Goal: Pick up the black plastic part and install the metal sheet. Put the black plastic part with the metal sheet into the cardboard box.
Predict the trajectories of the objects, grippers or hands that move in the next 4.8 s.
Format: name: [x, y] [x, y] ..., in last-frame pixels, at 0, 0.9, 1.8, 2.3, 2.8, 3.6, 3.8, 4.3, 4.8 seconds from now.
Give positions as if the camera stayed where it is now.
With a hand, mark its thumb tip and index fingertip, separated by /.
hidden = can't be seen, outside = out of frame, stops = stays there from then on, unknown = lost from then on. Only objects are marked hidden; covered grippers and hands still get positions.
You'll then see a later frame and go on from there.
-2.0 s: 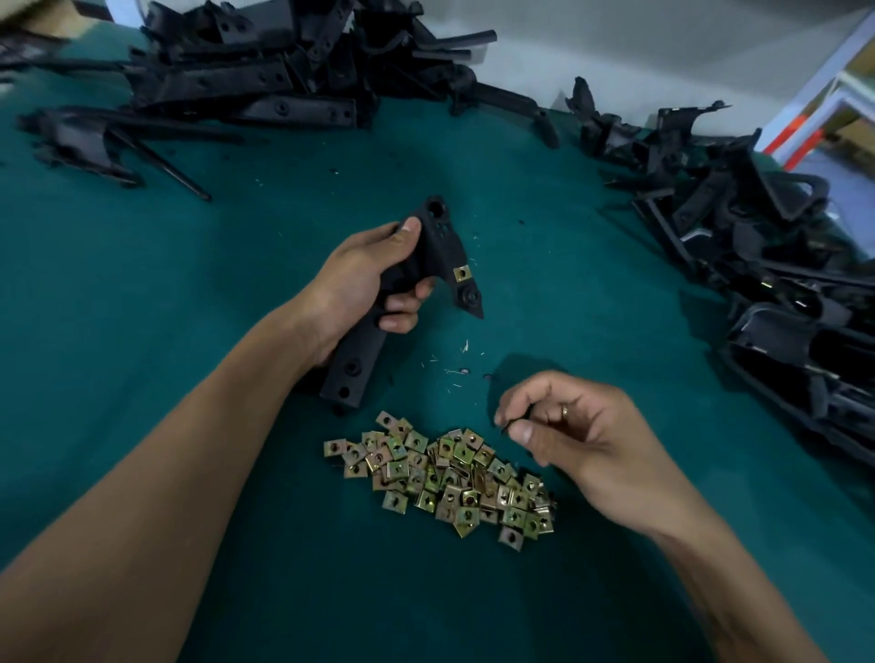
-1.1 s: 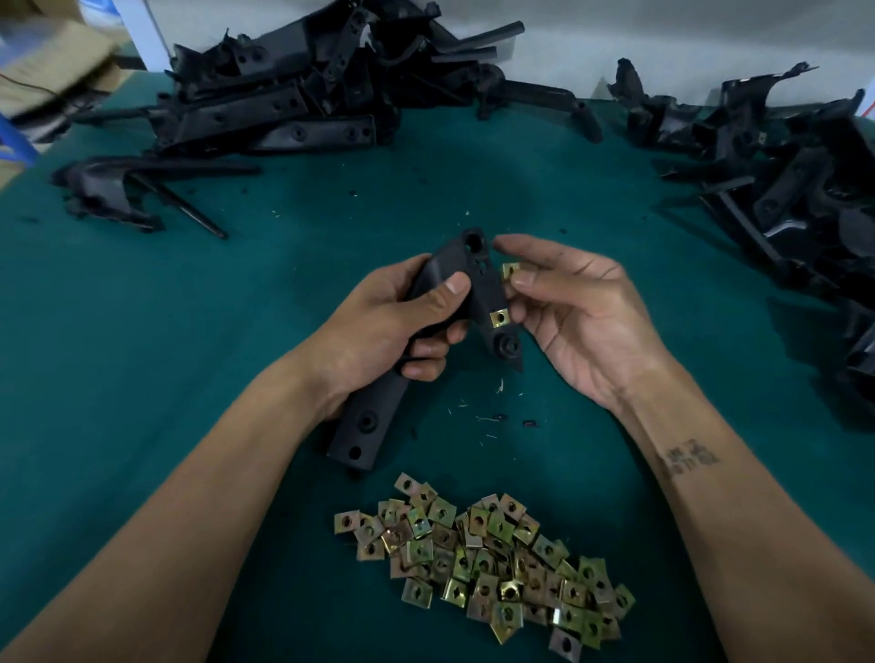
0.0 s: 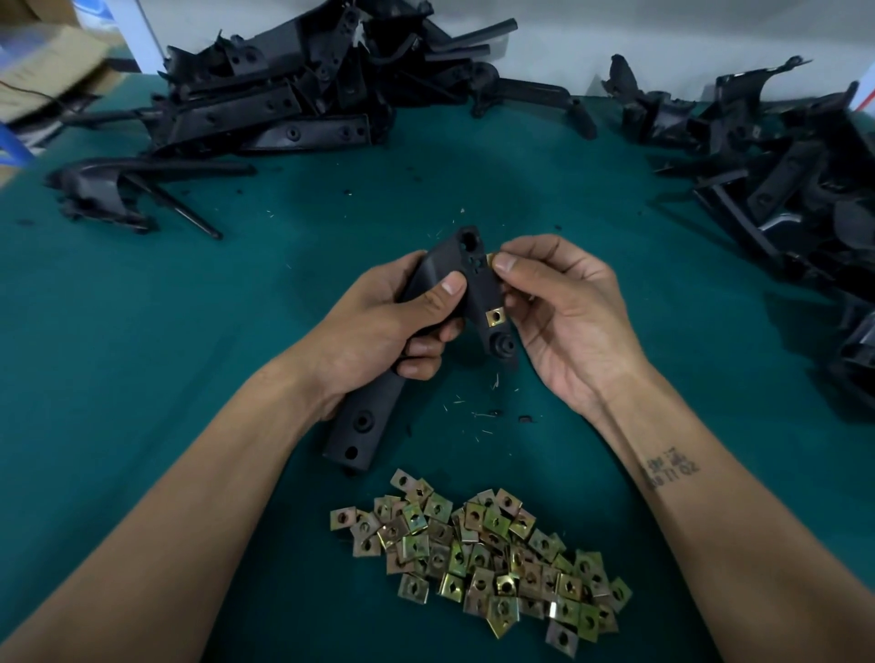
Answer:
black angled plastic bracket: [427, 294] [421, 295] [436, 300] outside outside hidden hidden hidden hidden
black angled plastic bracket: [544, 96] [544, 96] [544, 96] [544, 96] [544, 96] [544, 96] [544, 96] [545, 94] [539, 141]
brass-colored metal clip: [492, 260] [487, 259] [403, 166] outside hidden hidden hidden hidden hidden
right hand: [500, 270]/[506, 255] [496, 261]/[504, 270] [474, 363]/[477, 371] outside outside [734, 491]/[663, 500] [587, 263]/[555, 231] [571, 131]/[564, 137] [579, 145]/[555, 151]

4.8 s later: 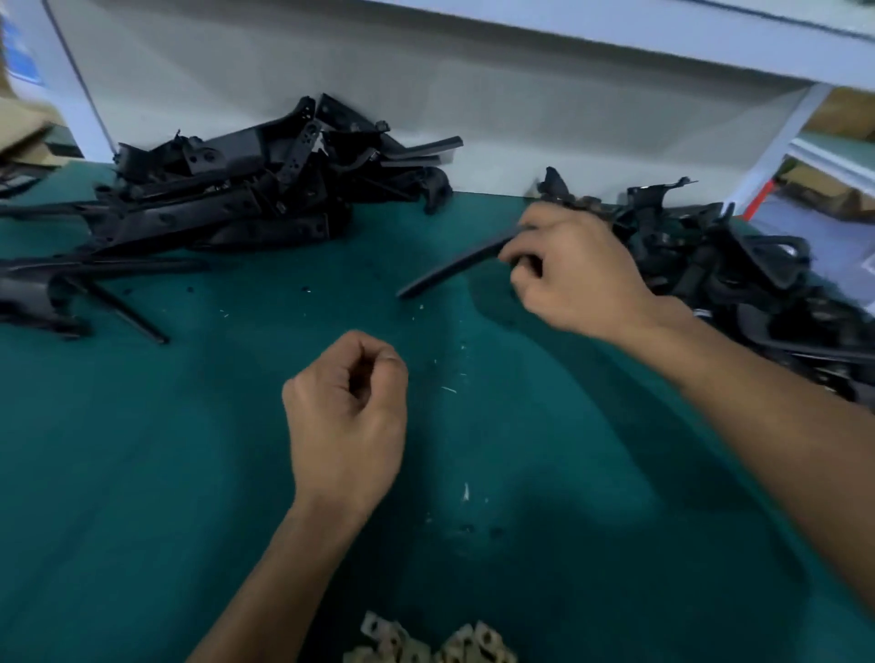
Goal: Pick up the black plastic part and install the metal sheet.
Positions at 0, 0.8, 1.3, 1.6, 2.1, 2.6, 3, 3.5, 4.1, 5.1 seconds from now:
black angled plastic bracket: [489, 250] [399, 397] [327, 485] [319, 472] [315, 481] [329, 483] [365, 497] [373, 499] [375, 502] [374, 495]
brass-colored metal clip: hidden hidden hidden [397, 611] [397, 611] [442, 546] [486, 425] [509, 392] [512, 388] [467, 419]
left hand: [387, 357]/[401, 381] [430, 374]/[374, 407] [380, 388]/[387, 433] [377, 371]/[373, 423] [371, 374]/[371, 425] [382, 393]/[397, 425] [443, 445]/[427, 437] [446, 449]/[440, 440] [448, 456]/[443, 440] [448, 450]/[441, 432]
right hand: [526, 258]/[505, 260] [464, 484]/[462, 501] [364, 621]/[350, 587] [481, 460]/[467, 475] [399, 620]/[367, 599] [442, 546]/[435, 529] [483, 436]/[486, 417] [509, 404]/[495, 363] [509, 393]/[491, 371] [470, 425]/[465, 426]

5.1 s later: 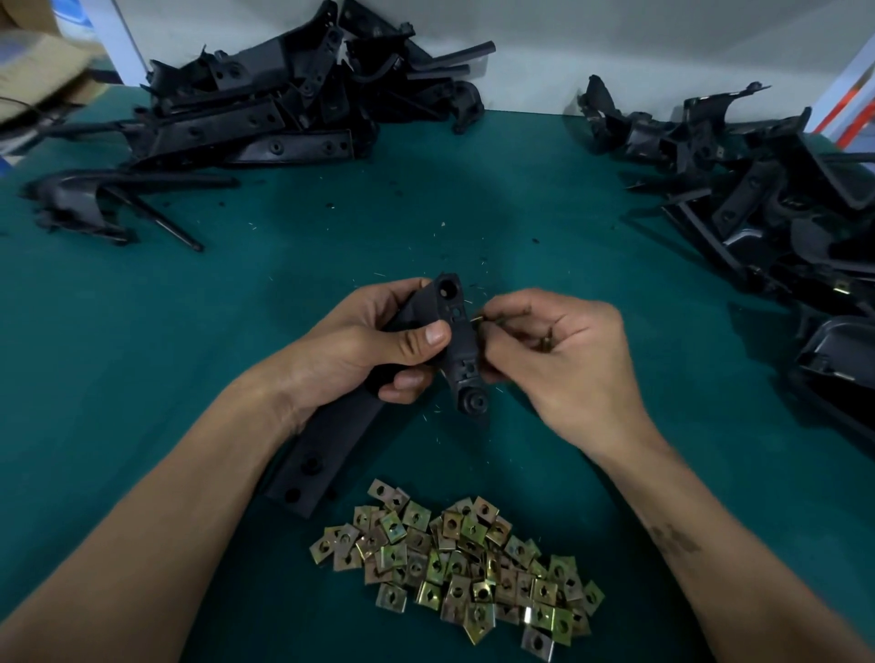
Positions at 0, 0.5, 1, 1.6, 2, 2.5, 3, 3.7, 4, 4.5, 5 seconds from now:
black angled plastic bracket: [383, 376] [381, 370] [378, 377] [379, 379] [378, 378] [376, 356] [378, 366] [382, 372] [380, 375] [377, 372] [374, 378]
brass-colored metal clip: [479, 320] [474, 320] [476, 315] [530, 287] [498, 312] [477, 337] [480, 339] [475, 353] [474, 354] [462, 356] [466, 357]
left hand: [454, 338]/[451, 329] [454, 333]/[455, 326] [454, 345]/[456, 335] [449, 347]/[449, 337] [451, 342]/[456, 321] [443, 315]/[432, 303] [448, 321]/[444, 300] [456, 332]/[446, 315] [445, 332]/[441, 329] [440, 330]/[443, 330] [440, 335]/[447, 338]
right hand: [481, 327]/[476, 326] [464, 334]/[464, 326] [477, 322]/[475, 321] [521, 303]/[534, 282] [496, 314]/[493, 301] [487, 343]/[491, 314] [490, 336]/[500, 315] [470, 346]/[506, 332] [482, 349]/[504, 332] [477, 348]/[499, 337] [472, 372]/[467, 360]

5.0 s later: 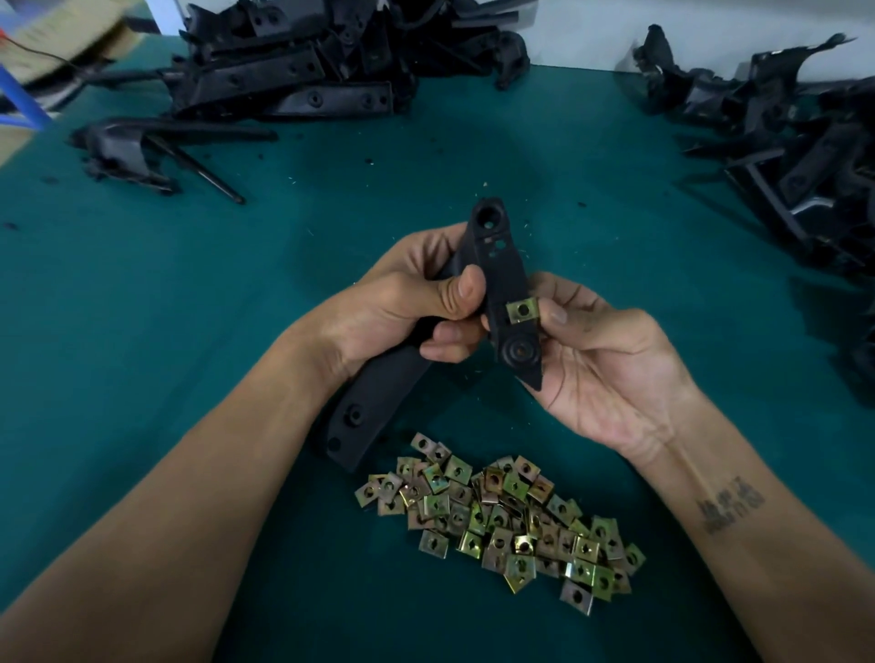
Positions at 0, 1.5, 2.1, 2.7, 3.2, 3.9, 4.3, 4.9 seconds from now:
black angled plastic bracket: [425, 329] [390, 298] [437, 320] [438, 330] [435, 333] [442, 334] [445, 335] [434, 304]
brass-colored metal clip: [522, 310] [473, 257] [520, 314] [525, 322] [528, 327] [531, 331] [532, 332] [514, 278]
brass-colored metal clip: [422, 444] [443, 418] [541, 259] [531, 257] [533, 262] [536, 264] [534, 267] hidden
left hand: [497, 286]/[499, 293] [455, 231]/[451, 250] [498, 279]/[502, 266] [501, 274]/[507, 288] [498, 279]/[504, 295] [501, 280]/[519, 292] [511, 276]/[507, 296] [474, 240]/[482, 261]
right hand: [533, 323]/[519, 315] [442, 424]/[432, 415] [541, 273]/[544, 252] [533, 268]/[542, 268] [532, 271]/[528, 271] [544, 264]/[521, 259] [529, 275]/[548, 279] [554, 271]/[551, 288]

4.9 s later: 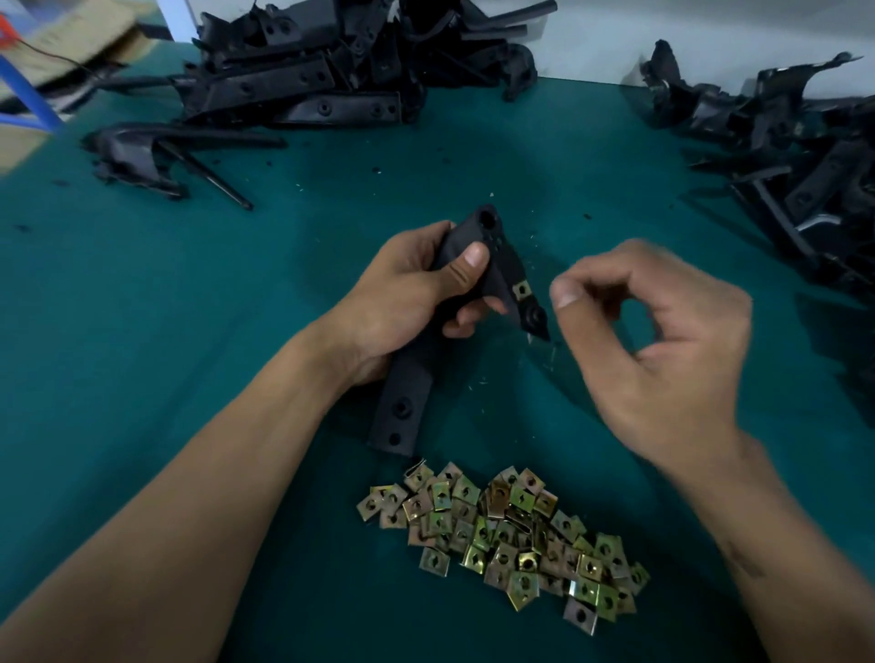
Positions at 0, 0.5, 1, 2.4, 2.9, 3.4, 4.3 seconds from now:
black angled plastic bracket: [440, 314] [402, 295] [402, 295] [447, 340] [448, 342] [444, 345] [442, 348]
brass-colored metal clip: [521, 290] [487, 257] [487, 260] [531, 338] [533, 339] [530, 342] hidden
brass-colored metal clip: [418, 474] [418, 474] [411, 482] [534, 275] stops
left hand: [482, 252]/[489, 272] [441, 227]/[456, 258] [447, 226]/[460, 264] [508, 288]/[509, 298] [512, 288]/[510, 298] [504, 291]/[509, 312] [508, 289]/[506, 309]
right hand: [562, 285]/[558, 302] [392, 457]/[378, 435] [409, 464]/[417, 467] [536, 273]/[543, 288] [541, 272]/[545, 291] [548, 282]/[546, 300] [488, 329]/[538, 279]

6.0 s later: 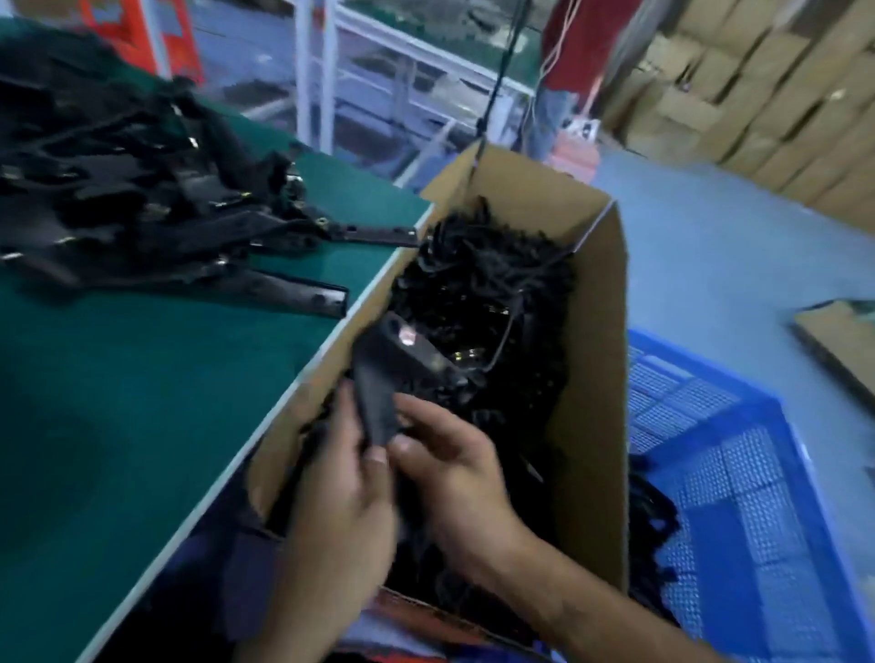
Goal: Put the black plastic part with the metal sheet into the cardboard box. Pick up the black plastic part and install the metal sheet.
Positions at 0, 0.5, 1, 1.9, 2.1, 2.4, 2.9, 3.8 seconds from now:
black angled plastic bracket: [383, 372] [496, 453] hidden hidden hidden hidden hidden hidden
right hand: [393, 445]/[388, 403] [504, 498]/[486, 487] [131, 471]/[64, 483] unknown

